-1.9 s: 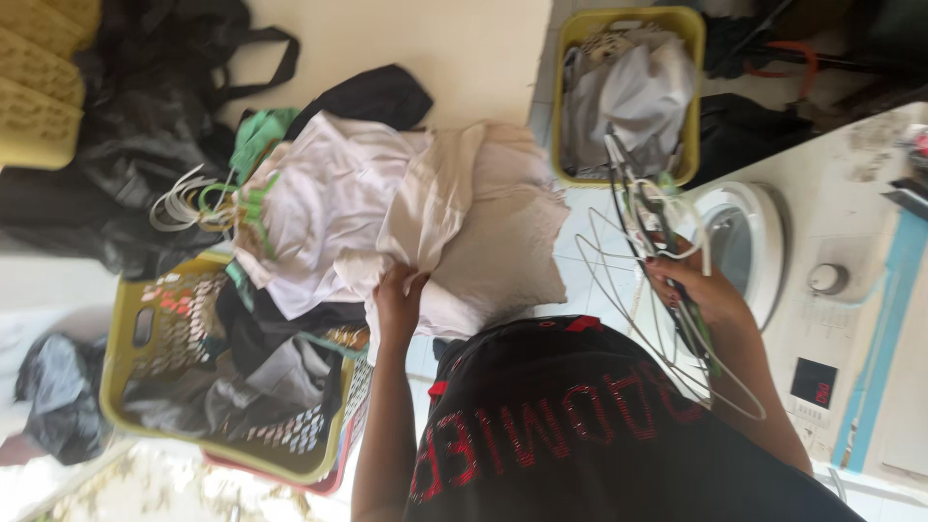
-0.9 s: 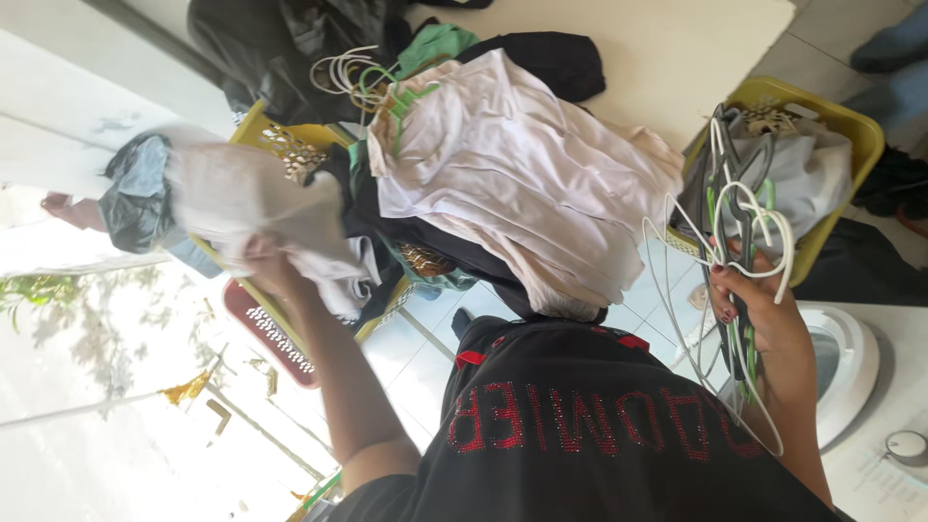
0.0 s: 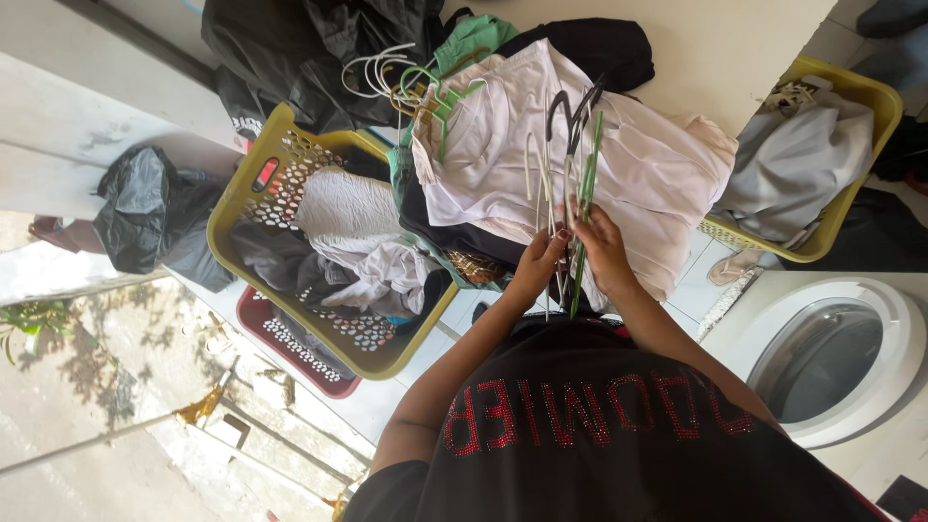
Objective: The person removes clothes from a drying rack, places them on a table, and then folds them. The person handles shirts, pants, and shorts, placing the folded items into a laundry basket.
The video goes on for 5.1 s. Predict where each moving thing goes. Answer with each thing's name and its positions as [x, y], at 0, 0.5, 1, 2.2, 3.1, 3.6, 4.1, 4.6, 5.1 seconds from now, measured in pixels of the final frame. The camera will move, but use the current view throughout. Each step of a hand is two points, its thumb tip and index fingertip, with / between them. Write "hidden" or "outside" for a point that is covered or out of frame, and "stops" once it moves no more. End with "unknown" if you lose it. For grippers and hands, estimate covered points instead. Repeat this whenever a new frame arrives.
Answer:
bunch of white, green and black hangers: [568, 196] [549, 191] [548, 191] [596, 213] [545, 213] [532, 221] [522, 220] [523, 230] [515, 234]
left hand: [558, 240]/[563, 230] [538, 236]/[543, 229] [538, 239]/[542, 237] [575, 262]/[586, 269] [527, 255]/[537, 259] [508, 250]/[516, 246] [500, 254]/[508, 247] [492, 266]/[502, 264] [485, 268]/[495, 272]
right hand: [573, 222]/[570, 203] [557, 221]/[560, 205] [566, 197]/[570, 198] [597, 218]/[593, 212] [526, 238]/[529, 213] [525, 233]/[530, 210] [509, 232]/[533, 190] [466, 185]/[463, 161] [458, 166]/[480, 173]

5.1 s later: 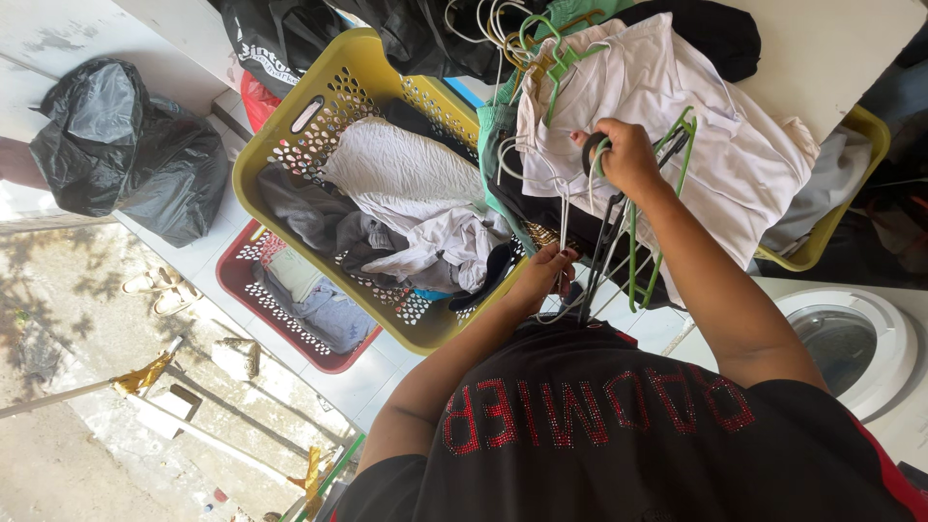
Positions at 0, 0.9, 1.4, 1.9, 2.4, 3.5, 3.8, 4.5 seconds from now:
bunch of white, green and black hangers: [616, 218] [656, 241] [708, 156] [636, 198] [704, 255] [874, 233] outside [775, 49]
left hand: [566, 250]/[575, 255] [533, 250]/[542, 250] [549, 251]/[553, 250] [558, 258]/[560, 267] [476, 236]/[484, 246] [689, 237]/[691, 219] [655, 191]/[645, 164] [643, 203]/[640, 172]
right hand: [576, 137]/[595, 149] [708, 232]/[706, 215] [771, 137]/[772, 131] [688, 153]/[695, 145] [712, 286]/[713, 260] outside outside outside

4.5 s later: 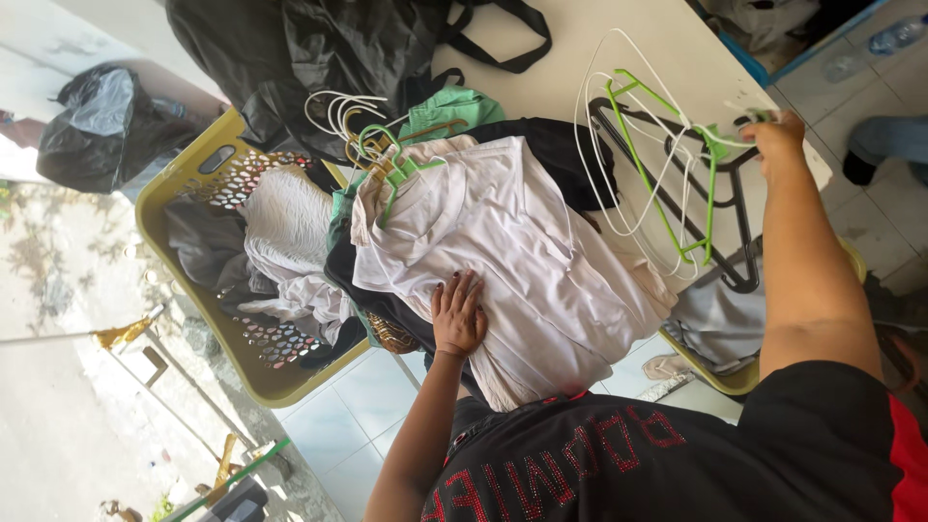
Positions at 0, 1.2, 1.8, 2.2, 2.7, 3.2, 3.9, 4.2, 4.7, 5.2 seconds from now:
bunch of white, green and black hangers: [679, 174] [642, 179] stops
lavender-white shirt: [500, 254] [500, 254] [427, 247] [383, 328] [230, 357] [130, 298] [203, 262] stops
green plastic hanger: [397, 171] [397, 171] [408, 222] [421, 332] [518, 371] [622, 355] [697, 189] [688, 159] [691, 169] [691, 169]
pale pink button-up shirt: [500, 380] [500, 380] [500, 380] [500, 380] [500, 380] [500, 380] [500, 380] [500, 380] [482, 273] [444, 333]
mustard plastic hanger: hidden hidden [399, 188] [399, 188] [399, 188] [399, 188] [399, 188] [399, 188] [405, 178] [338, 292]
left hand: [478, 310]/[479, 280] [478, 309]/[479, 279] [382, 294]/[354, 269] [333, 312]/[342, 304] outside/[34, 301] outside [353, 277]/[356, 262] [376, 288]/[380, 278] [365, 311]/[371, 299] [349, 311]/[333, 281]
right hand: [743, 125]/[761, 105] [597, 189]/[598, 168] [439, 230]/[444, 219] [441, 341]/[442, 325] [546, 383]/[513, 380] [627, 417]/[629, 408] [723, 202]/[723, 197] [710, 162]/[765, 148] [423, 179]/[414, 147] [388, 285]/[385, 265]

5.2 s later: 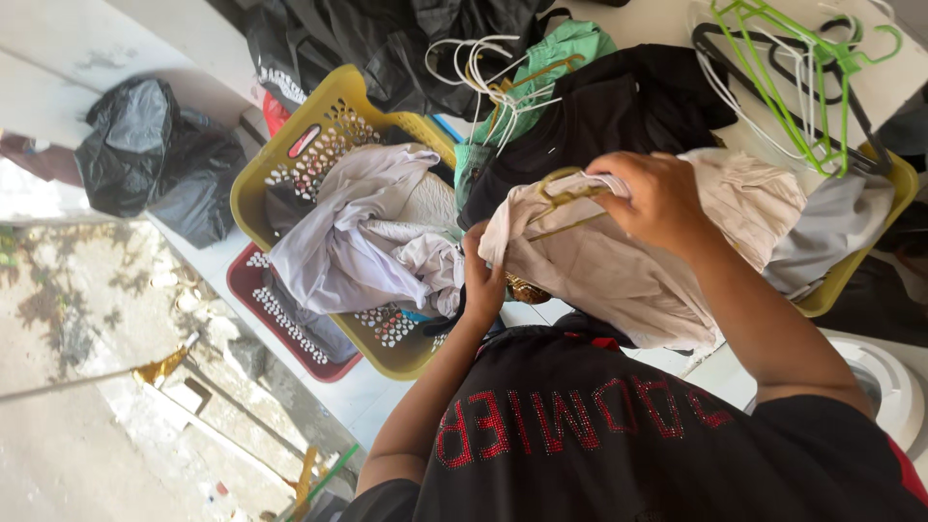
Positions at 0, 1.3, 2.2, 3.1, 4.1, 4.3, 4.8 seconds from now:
pale pink button-up shirt: [638, 246] [410, 306] [437, 280] [424, 301] stops
mustard plastic hanger: [568, 200] [766, 215] [772, 202] [810, 84] stops
black T-shirt with yellow logo: [616, 116] [616, 116] [616, 116] [616, 116] [568, 301] [525, 292] [354, 221]
white wire hanger: [508, 113] [508, 113] [508, 113] [508, 113] [699, 256] [684, 268] [722, 236]
left hand: [505, 256]/[485, 227] [189, 250]/[187, 236] [396, 263]/[377, 252] [480, 263]/[466, 245] [461, 300]/[450, 299] [335, 259]/[354, 255] [101, 163]/[136, 155]
right hand: [596, 197]/[597, 173] [779, 229]/[741, 254] [780, 212]/[761, 199] [706, 53]/[711, 37] [622, 271]/[619, 264] [638, 245]/[624, 257] [848, 184]/[827, 230]

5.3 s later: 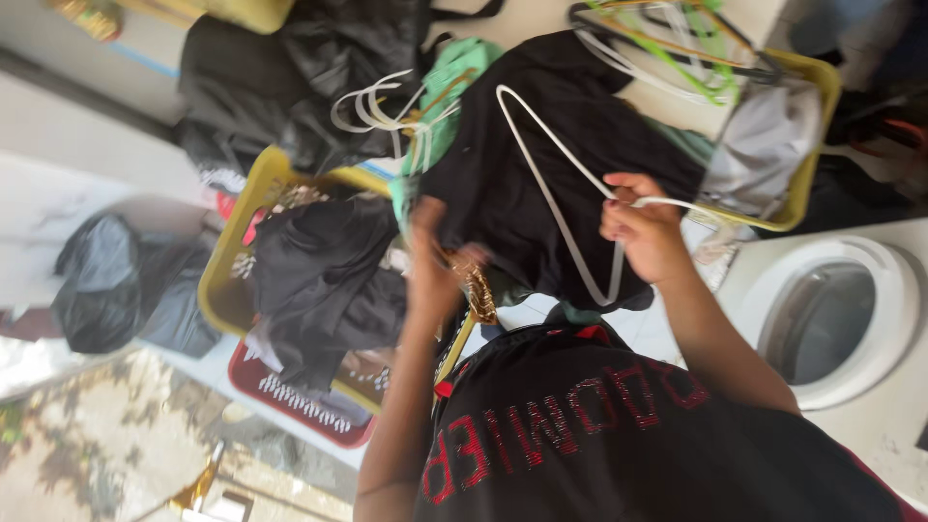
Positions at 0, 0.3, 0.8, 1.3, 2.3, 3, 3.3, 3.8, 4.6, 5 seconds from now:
white wire hanger: [587, 196] [596, 183] [630, 169] [715, 9] outside stops
plain black top: [544, 167] [544, 167] [544, 167] [544, 167] [557, 168] [626, 186] [654, 205] [635, 216] [638, 211] [654, 207]
white wire hanger: [413, 128] [413, 128] [413, 128] [413, 128] [419, 139] [657, 216] [705, 162] outside [671, 176] [631, 117]
left hand: [475, 255]/[433, 212] [559, 254]/[558, 247] [550, 191]/[546, 191] [524, 218]/[502, 201] [437, 161]/[424, 162] [601, 249]/[587, 254] [572, 259]/[550, 253] [512, 251]/[501, 264] [535, 228]/[544, 238] [560, 207]/[526, 193]
right hand: [617, 205]/[616, 187] [606, 191]/[611, 159] [704, 162]/[706, 155] [762, 47]/[751, 53] [731, 82]/[727, 66] [644, 209]/[628, 187] [694, 184]/[697, 168] outside [896, 52]/[789, 80] [755, 87]/[741, 93]

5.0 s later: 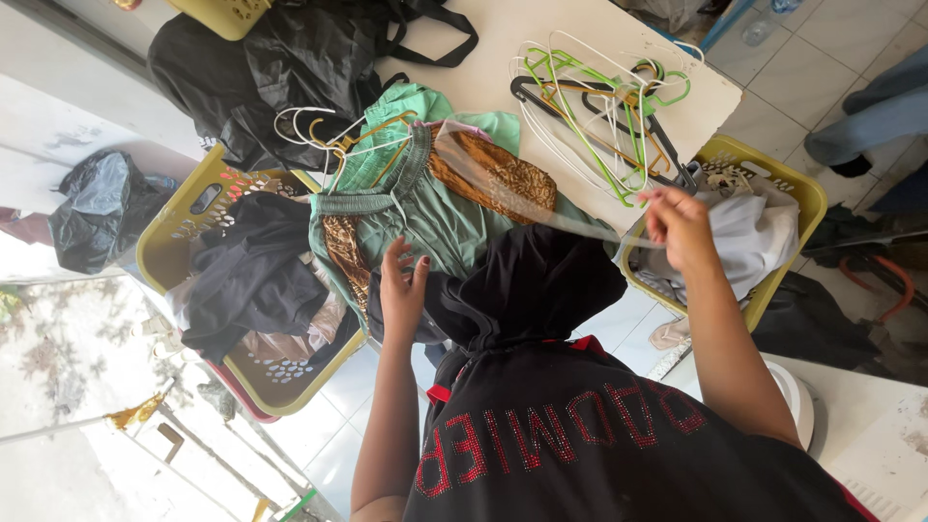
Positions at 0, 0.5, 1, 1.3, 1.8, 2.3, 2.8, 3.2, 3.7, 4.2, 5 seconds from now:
plain black top: [522, 287] [505, 294] [314, 309] [116, 273] [128, 264] [128, 264] [128, 264] [128, 264] [128, 264] hidden hidden
white wire hanger: [544, 196] [601, 129] [582, 125] [582, 125] [582, 125] [582, 125] [582, 125] hidden hidden hidden hidden
green shorts with brown patterned panels: [428, 203] [428, 203] [428, 203] [428, 203] [418, 235] [364, 265] [285, 298] [226, 312] [215, 285] [265, 265] [265, 265]
white wire hanger: [345, 149] [345, 149] [345, 149] [345, 149] [342, 152] [349, 222] [327, 284] [414, 200] [468, 246] [525, 346] [571, 208]
left hand: [431, 263]/[407, 241] [454, 317]/[453, 294] [209, 341]/[191, 318] [66, 311]/[37, 297] [331, 306]/[328, 296] [329, 277]/[307, 258] [248, 289]/[242, 286] [60, 304]/[94, 307] [47, 244]/[31, 240] [446, 295]/[445, 280] [414, 230]/[405, 211]
right hand: [656, 201]/[644, 203] [655, 160]/[664, 139] [598, 199]/[595, 177] [523, 225]/[517, 206] [376, 168]/[367, 140] [385, 233]/[388, 224] [356, 273]/[366, 279] [498, 190]/[486, 231] [515, 275]/[510, 278] [517, 340]/[519, 346] [656, 242]/[635, 248]

